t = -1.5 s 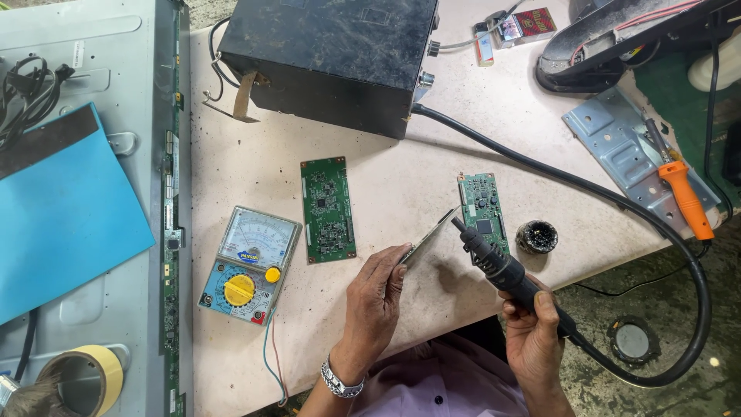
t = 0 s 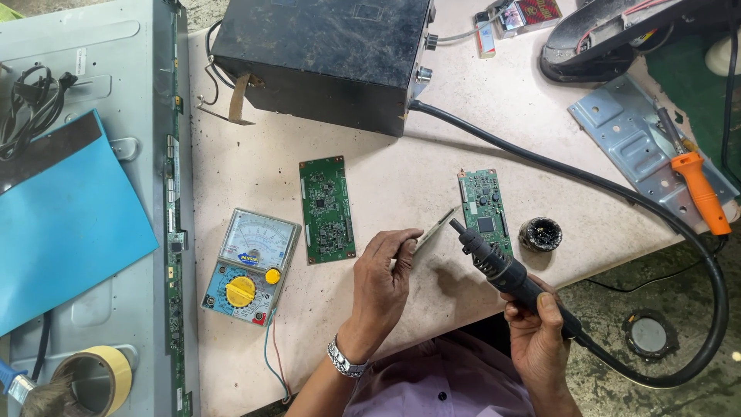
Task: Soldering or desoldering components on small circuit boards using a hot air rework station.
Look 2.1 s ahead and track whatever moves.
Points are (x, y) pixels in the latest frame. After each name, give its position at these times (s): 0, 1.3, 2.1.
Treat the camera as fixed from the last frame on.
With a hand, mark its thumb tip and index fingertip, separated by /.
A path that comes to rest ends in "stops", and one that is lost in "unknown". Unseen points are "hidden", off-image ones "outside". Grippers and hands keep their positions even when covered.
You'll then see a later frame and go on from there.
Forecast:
black hot air gun: (512, 277) (511, 279) (570, 281)
small green circuit board: (431, 233) (432, 233) (439, 249)
left hand: (412, 243)/(420, 231) (417, 237)/(436, 223) (432, 269)/(421, 250)
right hand: (545, 295)/(525, 278) (542, 296)/(524, 278) (610, 311)/(593, 290)

